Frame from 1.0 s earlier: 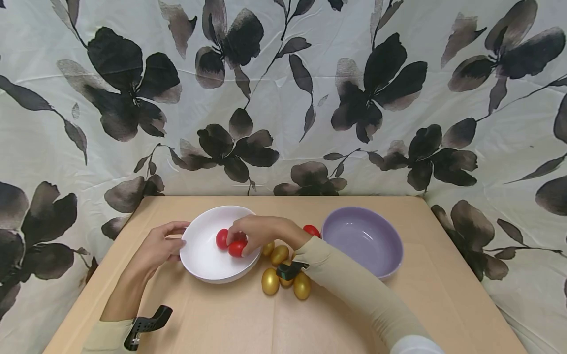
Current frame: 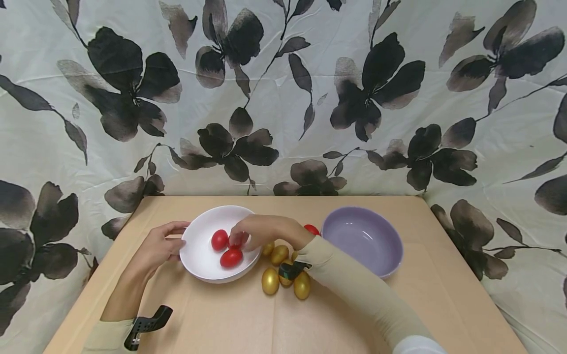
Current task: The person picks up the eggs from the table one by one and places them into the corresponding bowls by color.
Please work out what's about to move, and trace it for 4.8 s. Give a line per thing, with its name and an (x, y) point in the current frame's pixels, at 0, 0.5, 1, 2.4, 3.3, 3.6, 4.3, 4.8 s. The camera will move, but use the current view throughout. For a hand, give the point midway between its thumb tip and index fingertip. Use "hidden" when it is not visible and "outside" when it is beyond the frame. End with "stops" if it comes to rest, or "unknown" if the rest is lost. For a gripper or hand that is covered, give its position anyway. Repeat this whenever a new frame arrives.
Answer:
red plastic egg: (311, 232) (311, 232) (311, 232) (311, 232) (310, 230) (308, 229) (295, 224) (288, 220)
right hand: (237, 250) (248, 239) (263, 233) (300, 230) (304, 229) (304, 228) (291, 227) (282, 224)

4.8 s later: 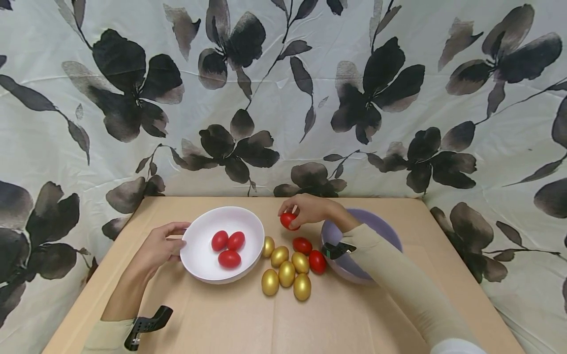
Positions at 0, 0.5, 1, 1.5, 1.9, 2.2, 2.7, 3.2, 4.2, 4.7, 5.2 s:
red plastic egg: (289, 220) (283, 220) (275, 220) (263, 225) (254, 231) (250, 235) (247, 241) (243, 245) (237, 251) stops
right hand: (283, 224) (276, 222) (269, 223) (258, 230) (248, 237) (245, 241) (242, 247) (241, 252) (253, 233) (270, 231) (286, 232)

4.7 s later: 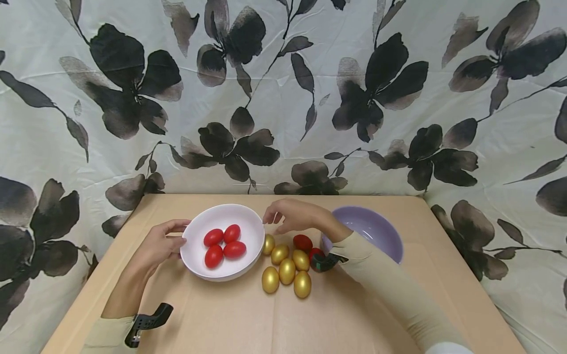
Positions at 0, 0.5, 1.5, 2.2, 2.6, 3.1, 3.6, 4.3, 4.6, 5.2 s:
red plastic egg: (303, 243) (303, 243) (303, 243) (305, 242) (305, 241) (304, 240) (300, 235) (291, 229) (284, 227) (276, 224)
right hand: (269, 231) (284, 232) (297, 237) (299, 241) (300, 242) (299, 243) (296, 238) (286, 232) (280, 230) (270, 228)

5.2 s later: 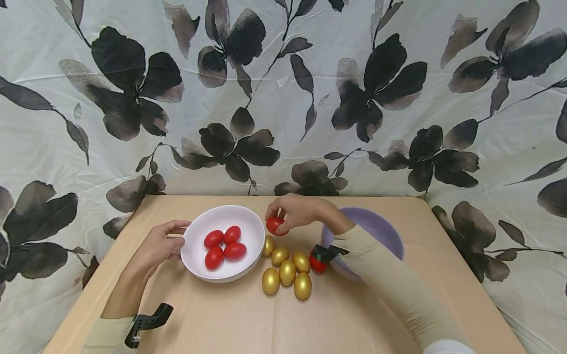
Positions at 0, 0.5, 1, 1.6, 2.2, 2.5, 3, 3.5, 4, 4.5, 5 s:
red plastic egg: (276, 225) (269, 227) (262, 227) (256, 231) (249, 239) (247, 244) (245, 249) (243, 259) (231, 261) stops
right hand: (270, 229) (264, 230) (257, 231) (250, 236) (243, 243) (240, 249) (240, 253) (242, 253) (252, 242) (268, 238) (283, 244)

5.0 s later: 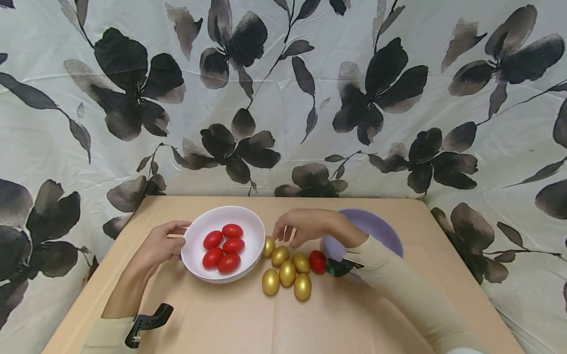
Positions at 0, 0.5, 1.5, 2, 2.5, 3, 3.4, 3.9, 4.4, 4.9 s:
red plastic egg: (317, 262) (317, 262) (317, 262) (317, 262) (314, 253) (309, 243) (303, 234) (295, 225) (286, 221) (274, 221)
right hand: (281, 247) (296, 251) (310, 260) (316, 262) (313, 253) (309, 248) (299, 239) (289, 228) (281, 225) (268, 224)

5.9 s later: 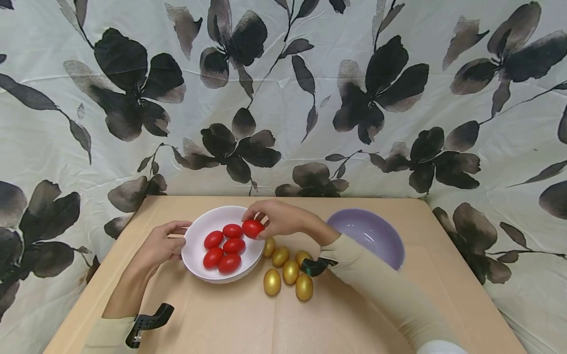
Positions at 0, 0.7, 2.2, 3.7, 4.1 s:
red plastic egg: (253, 229) (247, 236) (245, 254) stops
left hand: (185, 234) (185, 235) (186, 234) (211, 209) (231, 217)
right hand: (248, 231) (242, 240) (260, 226) (317, 205) (338, 205)

